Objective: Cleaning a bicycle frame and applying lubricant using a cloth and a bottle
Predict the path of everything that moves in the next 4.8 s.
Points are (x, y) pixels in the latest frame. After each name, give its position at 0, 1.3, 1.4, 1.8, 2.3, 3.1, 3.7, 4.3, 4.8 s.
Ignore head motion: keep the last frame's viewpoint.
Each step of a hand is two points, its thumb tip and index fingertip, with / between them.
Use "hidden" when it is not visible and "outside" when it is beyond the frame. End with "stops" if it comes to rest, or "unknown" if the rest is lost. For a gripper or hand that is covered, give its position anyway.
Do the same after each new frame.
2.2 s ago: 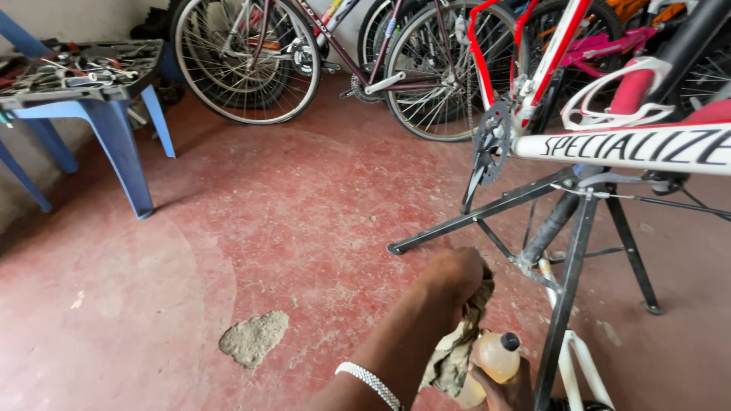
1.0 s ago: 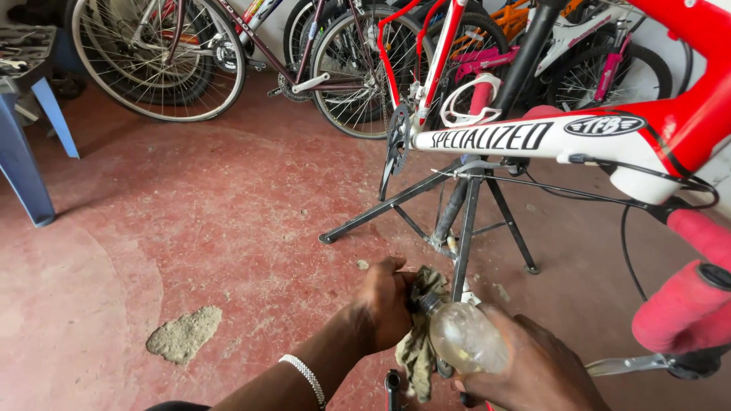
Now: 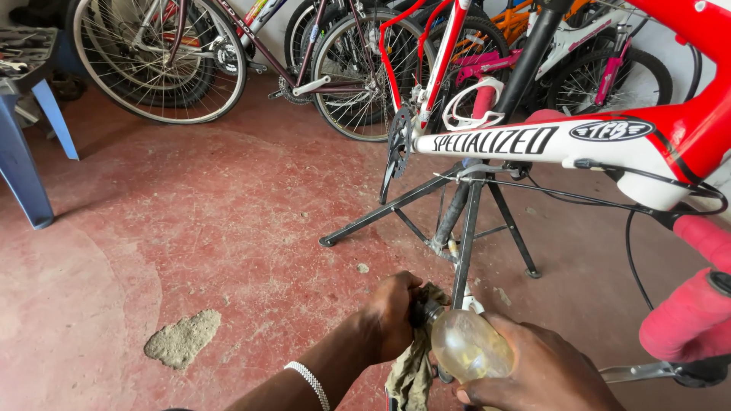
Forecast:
clear plastic bottle with black cap: (468, 344) (364, 340) (369, 340) (403, 342) stops
dirty khaki cloth: (413, 360) (400, 259) (407, 263) (421, 291) (444, 286) (509, 273) (448, 274) (501, 309) (485, 336)
small black and silver bearing rings: hidden hidden hidden hidden hidden (391, 251) (417, 254) (447, 257) (472, 260)
left hand: (418, 281)/(437, 292) (387, 211)/(400, 211) (392, 220)/(405, 218) (401, 236)/(412, 241) (383, 231)/(391, 235) (399, 228)/(404, 235) (446, 262)/(474, 277) (437, 234)/(456, 256) (468, 245)/(474, 268)
right hand: (478, 400)/(470, 351) (367, 346)/(385, 325) (371, 357)/(388, 329) (448, 277)/(416, 280) (475, 289)/(458, 293) (572, 254)/(553, 266) (458, 247)/(448, 250) (497, 246)/(494, 259) (472, 279)/(475, 251)

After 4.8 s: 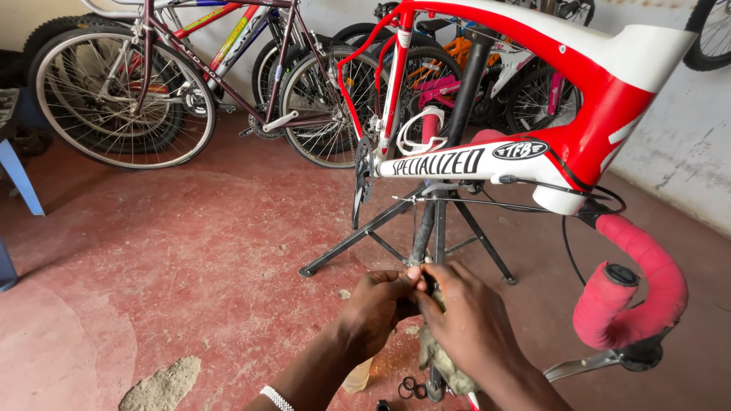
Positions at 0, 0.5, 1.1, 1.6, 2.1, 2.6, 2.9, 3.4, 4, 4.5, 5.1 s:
clear plastic bottle with black cap: (356, 378) (356, 378) (356, 378) (356, 378) (356, 378) (356, 378) (356, 378) (356, 378) (356, 378) (354, 340) (373, 334)
dirty khaki cloth: (440, 354) (435, 343) (444, 348) (425, 339) (438, 332) (449, 350) (444, 360) (438, 362) (359, 371) (364, 383) (359, 351)
small black and silver bearing rings: (421, 282) (414, 280) (425, 278) (417, 284) (427, 280) (424, 281) (429, 286) (399, 292) hidden hidden (341, 311)
left hand: (416, 269)/(423, 290) (402, 263)/(419, 282) (407, 267)/(417, 274) (425, 279)/(429, 289) (414, 272)/(426, 281) (418, 271)/(427, 287) (419, 279)/(426, 290) (394, 271)/(401, 286) (347, 300)/(362, 315) (332, 337)/(350, 345) (329, 302)/(344, 309)
right hand: (424, 300)/(424, 273) (416, 303)/(419, 267) (443, 282)/(434, 281) (426, 275)/(412, 268) (435, 273)/(433, 267) (424, 306)/(423, 268) (424, 304)/(419, 286) (429, 306)/(423, 291) (374, 328)/(364, 323) (375, 331)/(367, 339) (385, 330)/(409, 283)

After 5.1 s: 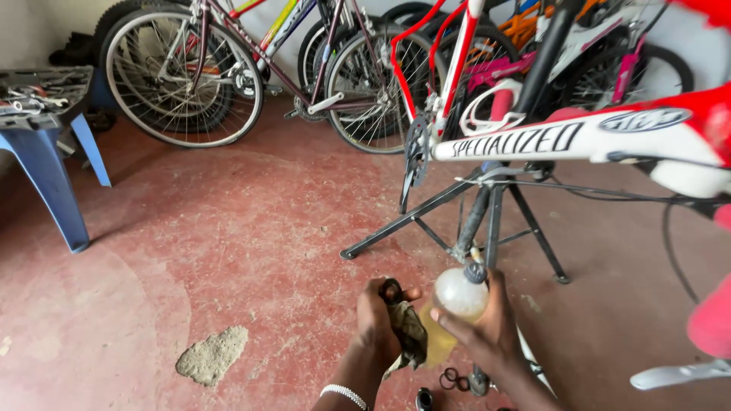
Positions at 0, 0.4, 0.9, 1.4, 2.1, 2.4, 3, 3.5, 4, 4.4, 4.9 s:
clear plastic bottle with black cap: (453, 311) outside (456, 400) (451, 392) (453, 338) (412, 342) (424, 348) (438, 355) stops
dirty khaki cloth: (408, 335) (433, 371) hidden hidden (416, 309) (429, 273) (444, 296) (446, 308) (491, 343) (488, 325) (508, 319)
small black and silver bearing rings: (391, 291) (413, 311) (432, 340) (432, 340) hidden hidden hidden (449, 251) (433, 282) (458, 271) (491, 260)
left hand: (379, 281)/(394, 290) (402, 282)/(418, 308) (412, 292)/(441, 334) (418, 300)/(441, 337) (382, 210)/(405, 231) (395, 187)/(413, 205) (435, 219)/(457, 223) (442, 238)/(455, 236) (435, 267)/(451, 266) (466, 275)/(475, 283) (483, 246)/(496, 269)
right hand: (439, 316)/(468, 269) (483, 389)/(472, 329) outside/(437, 390) outside/(452, 394) (439, 318)/(474, 294) (421, 329)/(434, 317) unknown

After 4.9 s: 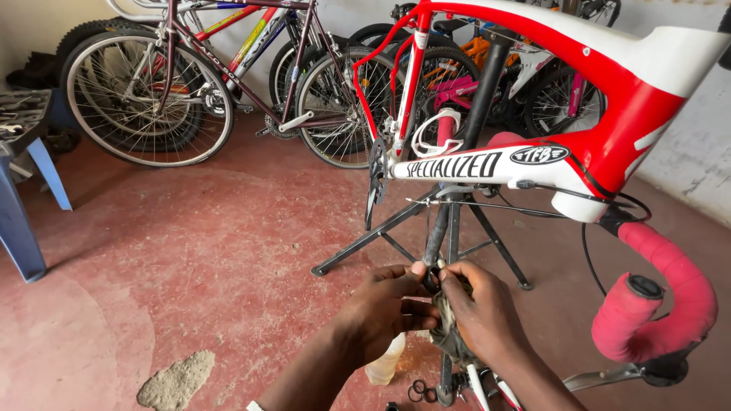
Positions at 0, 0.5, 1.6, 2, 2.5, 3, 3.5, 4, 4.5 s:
dirty khaki cloth: (450, 331) (447, 349) (440, 311) (424, 309) (419, 315) (418, 334) (425, 319) (455, 320) (423, 298)
small black and silver bearing rings: (432, 277) (423, 284) (413, 297) (412, 294) (412, 290) (411, 287) (409, 274) (404, 303) hidden
left hand: (422, 266)/(435, 286) (424, 283)/(432, 289) (414, 275)/(428, 286) (407, 266)/(435, 279) (409, 276)/(425, 274) (405, 262)/(427, 268) (407, 268)/(425, 273) (405, 283)/(420, 274) (413, 288)/(424, 287)
right hand: (445, 280)/(442, 284) (422, 311)/(422, 273) (438, 302)/(440, 273) (413, 295)/(424, 278) (418, 296)/(423, 285) (410, 302)/(413, 292) (429, 286)/(441, 287) (459, 277)/(460, 293) (427, 291)/(430, 272)

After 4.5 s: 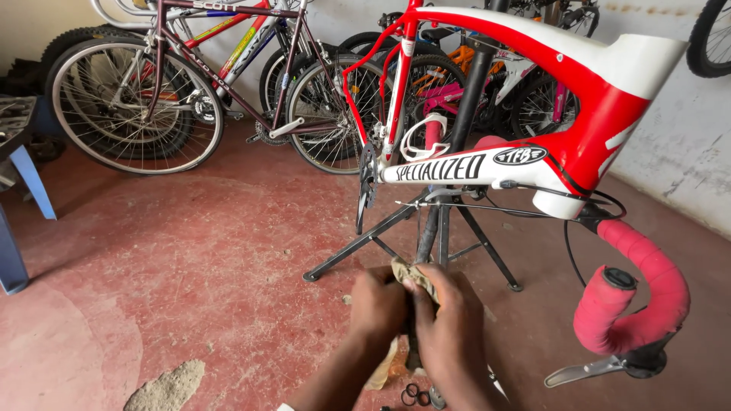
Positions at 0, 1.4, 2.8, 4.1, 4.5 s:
dirty khaki cloth: (412, 295) (418, 306) (420, 303) (421, 345) (435, 307)
left hand: (403, 286)/(413, 285) (417, 293)/(424, 306) (408, 285)/(414, 302) (404, 284)/(415, 277) (412, 293)/(427, 290)
right hand: (416, 287)/(419, 269) (427, 276)/(436, 278) (424, 296)/(419, 271) (428, 294)/(424, 309) (434, 279)/(441, 290)

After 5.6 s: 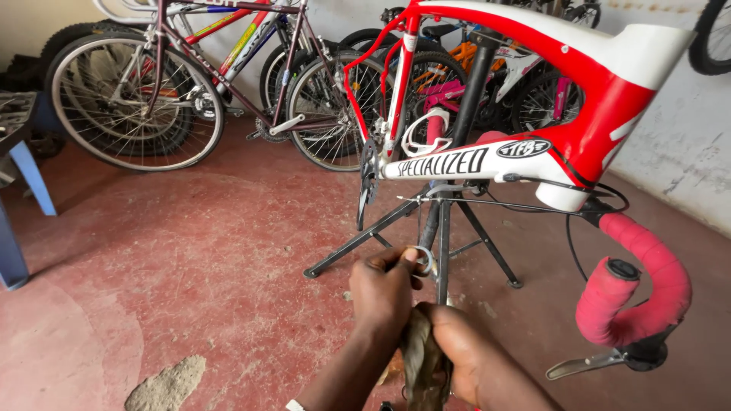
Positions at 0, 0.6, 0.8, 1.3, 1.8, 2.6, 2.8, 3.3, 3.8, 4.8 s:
dirty khaki cloth: (423, 357) (439, 285) (434, 272) (429, 294) (432, 287) (422, 275) (425, 296) (425, 277) (434, 271) (439, 275)
small black and silver bearing rings: (419, 263) (408, 295) (404, 296) (421, 261) hidden hidden hidden hidden hidden hidden
left hand: (408, 256)/(416, 256) (425, 258)/(436, 268) (423, 263)/(417, 268) (424, 263)/(426, 270) (428, 265)/(416, 246) (411, 275)/(416, 276) (418, 284)/(424, 286) (417, 276)/(423, 277) (421, 275)/(425, 281) (431, 272)/(424, 282)
right hand: (410, 302)/(404, 327) (441, 273)/(439, 250) (446, 279)/(452, 250) (422, 286)/(425, 286) (439, 273)/(439, 269) (430, 280)/(426, 270) (434, 284)/(428, 283) (442, 281)/(433, 267) (448, 267)/(444, 257) (448, 266)/(445, 263)

